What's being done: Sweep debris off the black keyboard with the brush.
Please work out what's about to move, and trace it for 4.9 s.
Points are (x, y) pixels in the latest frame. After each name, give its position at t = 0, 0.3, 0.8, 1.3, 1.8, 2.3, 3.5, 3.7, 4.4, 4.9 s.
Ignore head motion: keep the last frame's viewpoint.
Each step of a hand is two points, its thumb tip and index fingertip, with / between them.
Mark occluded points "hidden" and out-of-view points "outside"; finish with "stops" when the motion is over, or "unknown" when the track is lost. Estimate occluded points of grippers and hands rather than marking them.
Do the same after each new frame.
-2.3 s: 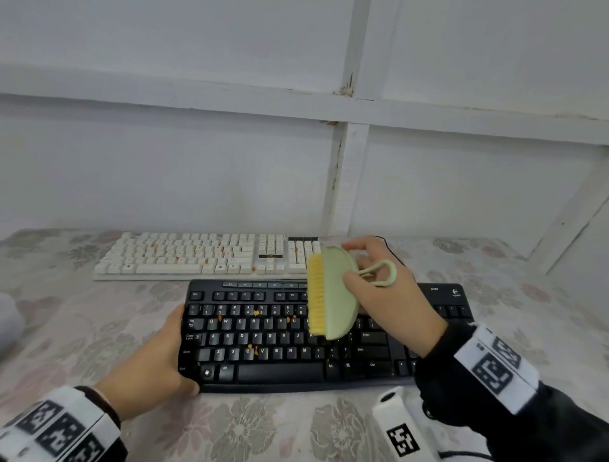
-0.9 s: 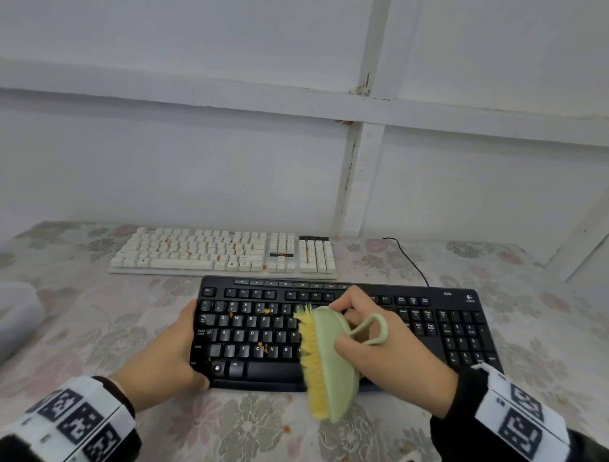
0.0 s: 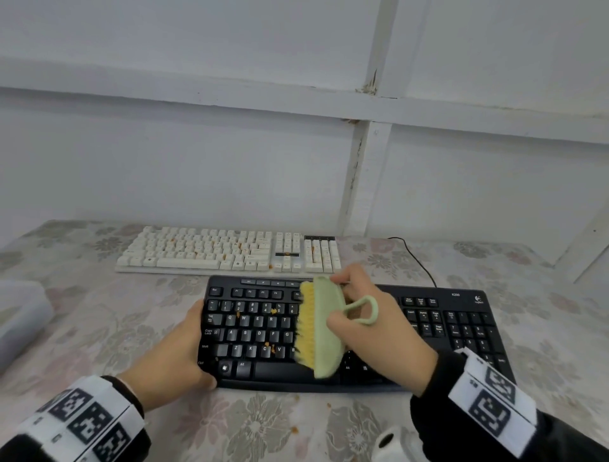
pale green brush with yellow bristles: (324, 327) (330, 322) (323, 327) (310, 365) (304, 360) (303, 366) (288, 317) (276, 348) (269, 352) (267, 356)
right hand: (332, 312)/(326, 291) (342, 302)/(334, 280) (335, 303)/(326, 280) (312, 338)/(307, 318) (308, 339)/(304, 318) (307, 340)/(303, 319) (301, 304)/(299, 277) (284, 335)/(279, 311) (277, 332)/(273, 307) (272, 328)/(268, 306)

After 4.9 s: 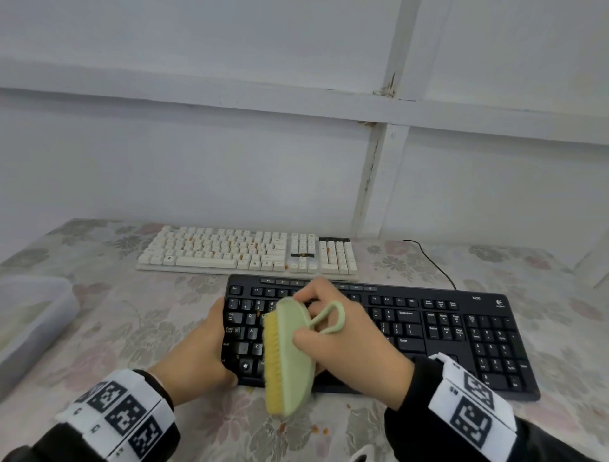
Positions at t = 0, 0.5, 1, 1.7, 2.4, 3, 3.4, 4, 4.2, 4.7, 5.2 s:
pale green brush with yellow bristles: (291, 354) (289, 361) (269, 356) (278, 310) (266, 309) (271, 369) (306, 280) (283, 268) (262, 272) (292, 273) (317, 274)
right hand: (296, 327)/(292, 306) (293, 332)/(291, 308) (271, 339)/(274, 313) (281, 300)/(285, 275) (268, 298)/(271, 272) (263, 343)/(256, 314) (303, 283)/(307, 281) (283, 250)/(290, 264) (262, 254)/(266, 269) (295, 252)/(295, 264) (328, 259)/(332, 271)

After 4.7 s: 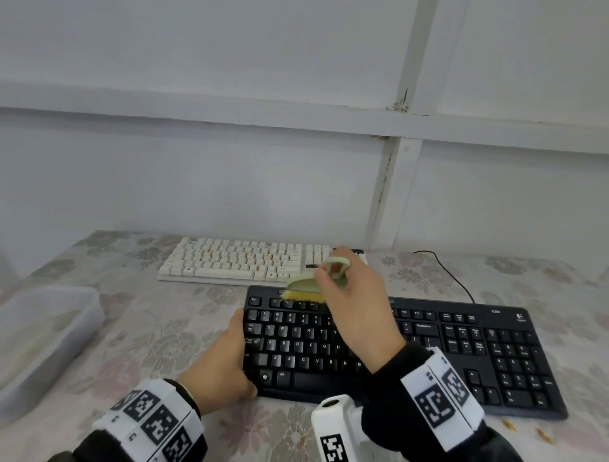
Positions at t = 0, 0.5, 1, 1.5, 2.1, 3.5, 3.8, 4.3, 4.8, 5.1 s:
pale green brush with yellow bristles: (313, 286) (337, 286) (394, 291) (338, 289) (293, 307) (433, 304) (446, 307) (492, 306) (309, 300) (277, 318)
right hand: (315, 264)/(316, 277) (348, 272)/(352, 284) (400, 275)/(402, 284) (343, 274)/(345, 287) (296, 291)/(299, 303) (441, 292)/(445, 297) (459, 294)/(466, 299) (519, 293)/(510, 295) (310, 288)/(316, 299) (279, 307)/(285, 315)

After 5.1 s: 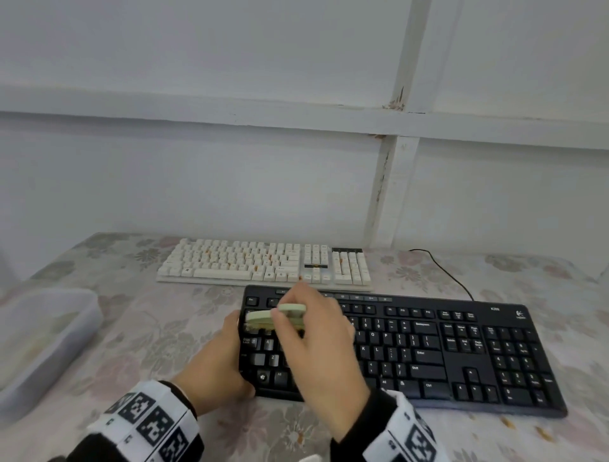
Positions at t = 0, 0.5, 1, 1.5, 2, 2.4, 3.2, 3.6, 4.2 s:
pale green brush with yellow bristles: (272, 317) (305, 309) (336, 316) (376, 318) (423, 321) (465, 321) (531, 328) (557, 329) (408, 318)
right hand: (274, 306)/(280, 314) (304, 299)/(305, 310) (343, 308)/(351, 318) (383, 308)/(389, 316) (436, 311)/(442, 317) (476, 306)/(481, 308) (546, 313)/(555, 318) (581, 320)/(585, 321) (414, 311)/(422, 321)

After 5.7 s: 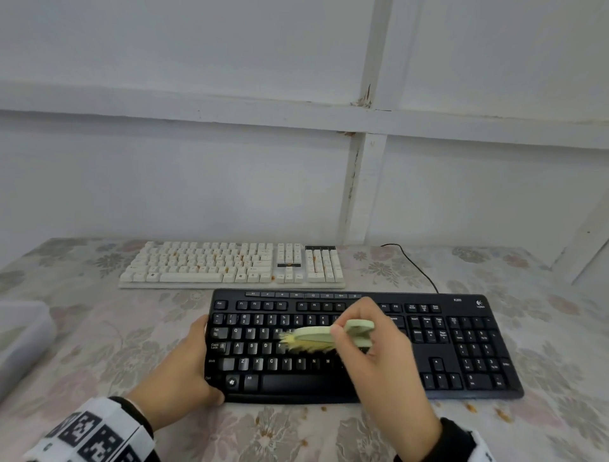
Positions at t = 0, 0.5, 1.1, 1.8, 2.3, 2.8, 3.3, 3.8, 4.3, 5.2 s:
pale green brush with yellow bristles: (322, 337) (344, 338) (404, 332) (464, 333) (501, 338) (545, 327) (238, 350) (238, 348) (283, 350) (354, 351)
right hand: (331, 325)/(335, 332) (352, 331)/(355, 335) (418, 325)/(422, 329) (482, 322)/(490, 329) (521, 327)/(533, 333) (551, 317)/(560, 318) (236, 349)/(243, 342) (245, 345)/(252, 340) (288, 341)/(296, 351) (363, 346)/(364, 345)

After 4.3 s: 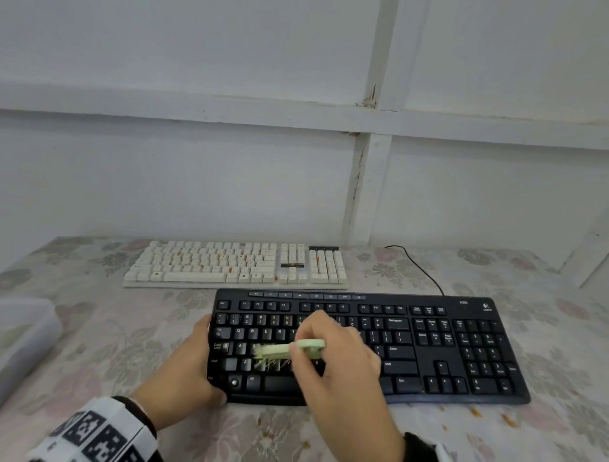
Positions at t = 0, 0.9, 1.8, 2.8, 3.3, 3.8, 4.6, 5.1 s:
pale green brush with yellow bristles: (285, 351) (357, 353) (479, 341) (540, 342) (242, 364) (268, 375) (378, 363) (419, 359)
right hand: (290, 342)/(299, 352) (366, 348)/(367, 347) (496, 332)/(501, 326) (553, 336)/(558, 334) (243, 366)/(250, 354) (273, 372)/(278, 360) (385, 350)/(393, 351) (430, 347)/(436, 354)

